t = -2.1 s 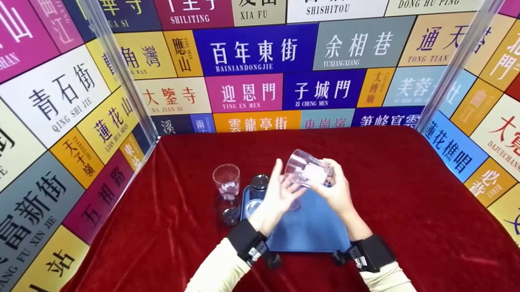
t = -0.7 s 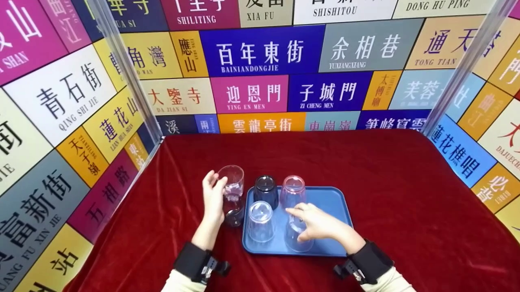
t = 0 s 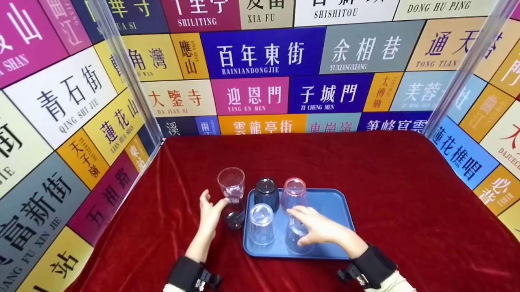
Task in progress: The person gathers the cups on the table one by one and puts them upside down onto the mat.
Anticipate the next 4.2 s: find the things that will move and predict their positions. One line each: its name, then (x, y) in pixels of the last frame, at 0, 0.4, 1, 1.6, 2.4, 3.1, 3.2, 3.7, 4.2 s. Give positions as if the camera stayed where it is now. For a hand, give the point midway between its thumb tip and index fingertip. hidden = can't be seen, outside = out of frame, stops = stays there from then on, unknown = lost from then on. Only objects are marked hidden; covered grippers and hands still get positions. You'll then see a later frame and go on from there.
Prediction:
dark smoky cup: (234, 216) (234, 216) (233, 213) (230, 198) (234, 168) (271, 147) (279, 148) (300, 157) (318, 164)
left hand: (222, 192) (230, 198) (237, 205) (234, 192) (239, 163) (268, 137) (277, 138) (298, 148) (317, 154)
right hand: (298, 223) (338, 183) (390, 187) (393, 188) (389, 182) (363, 170) (358, 167) (332, 160) (325, 158)

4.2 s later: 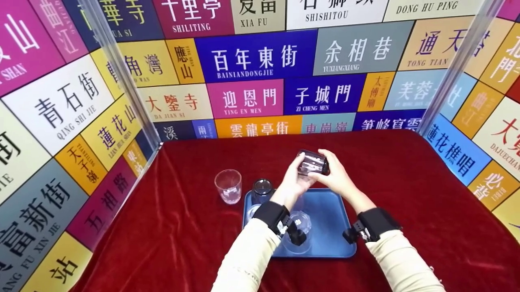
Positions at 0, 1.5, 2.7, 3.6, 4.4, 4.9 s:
dark smoky cup: (313, 164) (320, 197) stops
clear plastic cup: (229, 187) (229, 187) (229, 185) (227, 177) (250, 155) (278, 157)
left hand: (312, 154) (232, 175) (233, 180) (231, 171) (246, 148) (276, 153)
right hand: (320, 158) (320, 187) (364, 174) (379, 180) (365, 166) (331, 158)

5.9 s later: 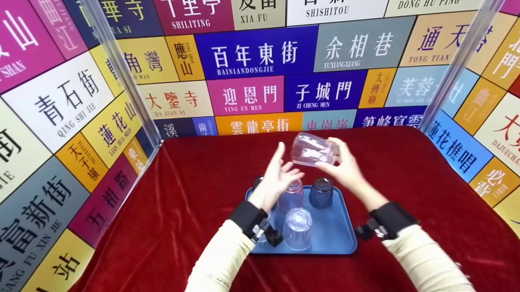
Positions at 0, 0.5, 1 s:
clear plastic cup: (314, 152) (339, 203) (332, 223)
left hand: (287, 149) (240, 145) (224, 167)
right hand: (327, 148) (343, 190) (334, 211)

